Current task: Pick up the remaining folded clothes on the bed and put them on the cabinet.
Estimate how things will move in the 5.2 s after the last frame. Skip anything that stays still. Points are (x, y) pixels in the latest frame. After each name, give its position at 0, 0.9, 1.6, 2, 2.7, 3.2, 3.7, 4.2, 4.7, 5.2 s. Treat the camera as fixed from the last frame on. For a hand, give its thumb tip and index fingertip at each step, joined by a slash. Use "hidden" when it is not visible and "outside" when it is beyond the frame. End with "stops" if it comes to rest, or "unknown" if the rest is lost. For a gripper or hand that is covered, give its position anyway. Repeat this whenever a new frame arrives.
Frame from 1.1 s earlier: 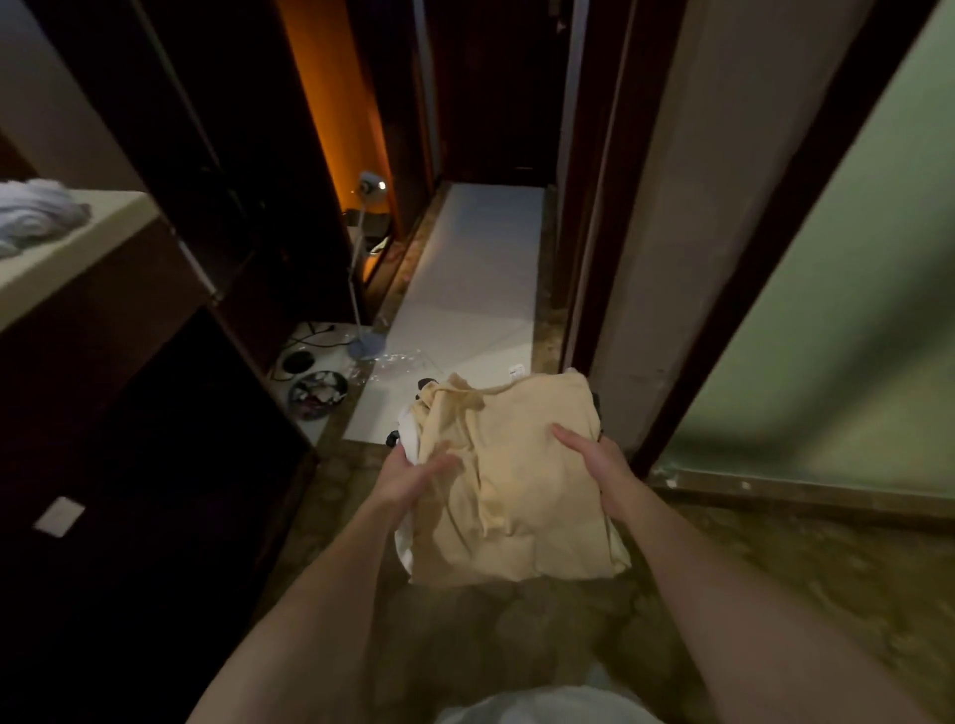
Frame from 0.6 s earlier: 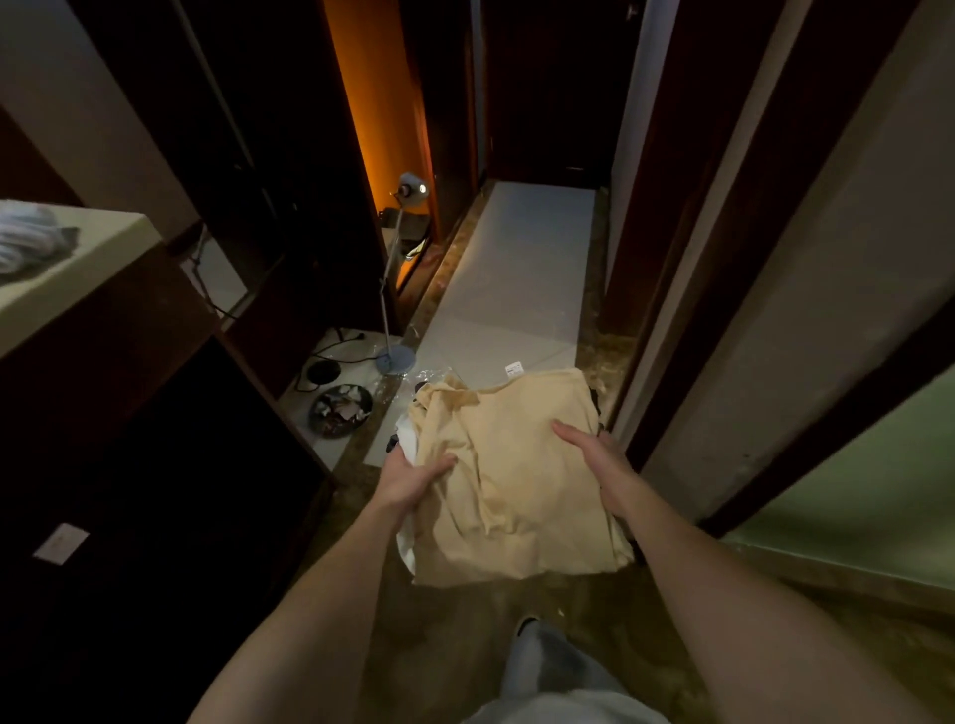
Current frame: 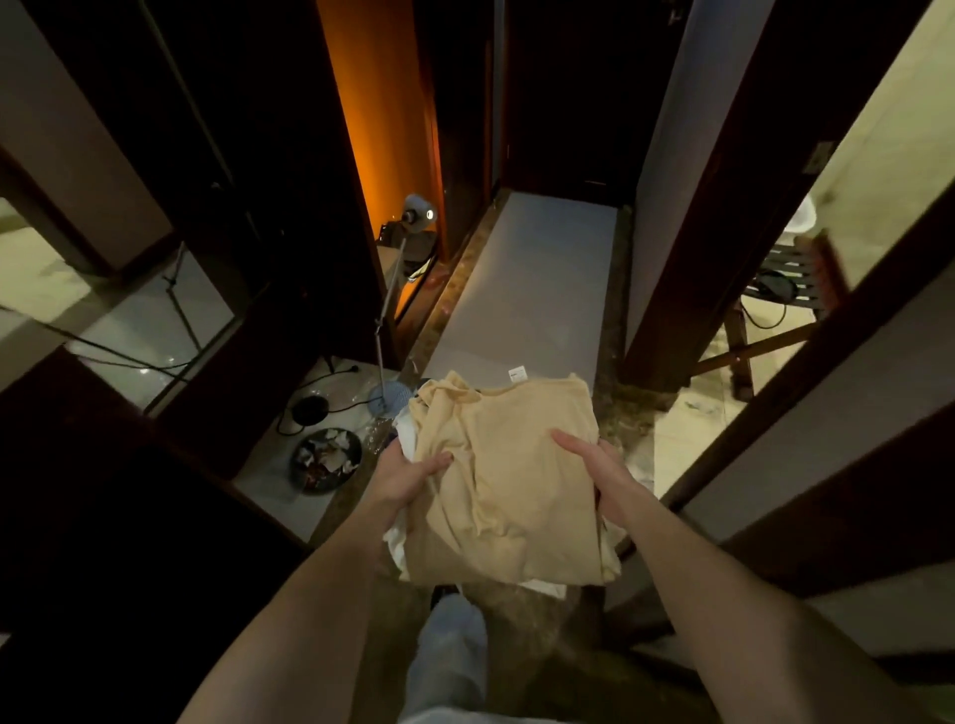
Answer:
stack of folded clothes with beige top: (506, 481) (501, 279) (526, 193) (512, 152) (491, 123) (446, 137) (419, 166) (406, 215) (401, 249) (401, 246)
left hand: (453, 455)/(429, 436) (472, 240)/(455, 254) (489, 167)/(482, 174) (481, 124)/(468, 143) (465, 108)/(456, 117) (423, 127)/(417, 143) (399, 162)/(399, 169) (388, 209)/(385, 222) (384, 245)/(384, 249) (396, 239)/(387, 237)
right hand: (552, 430)/(564, 435) (527, 223)/(544, 252) (547, 146)/(555, 163) (528, 112)/(534, 124) (496, 85)/(500, 99) (444, 100)/(444, 112) (414, 136)/(414, 141) (402, 193)/(404, 192) (396, 229)/(398, 227) (397, 233)/(390, 225)

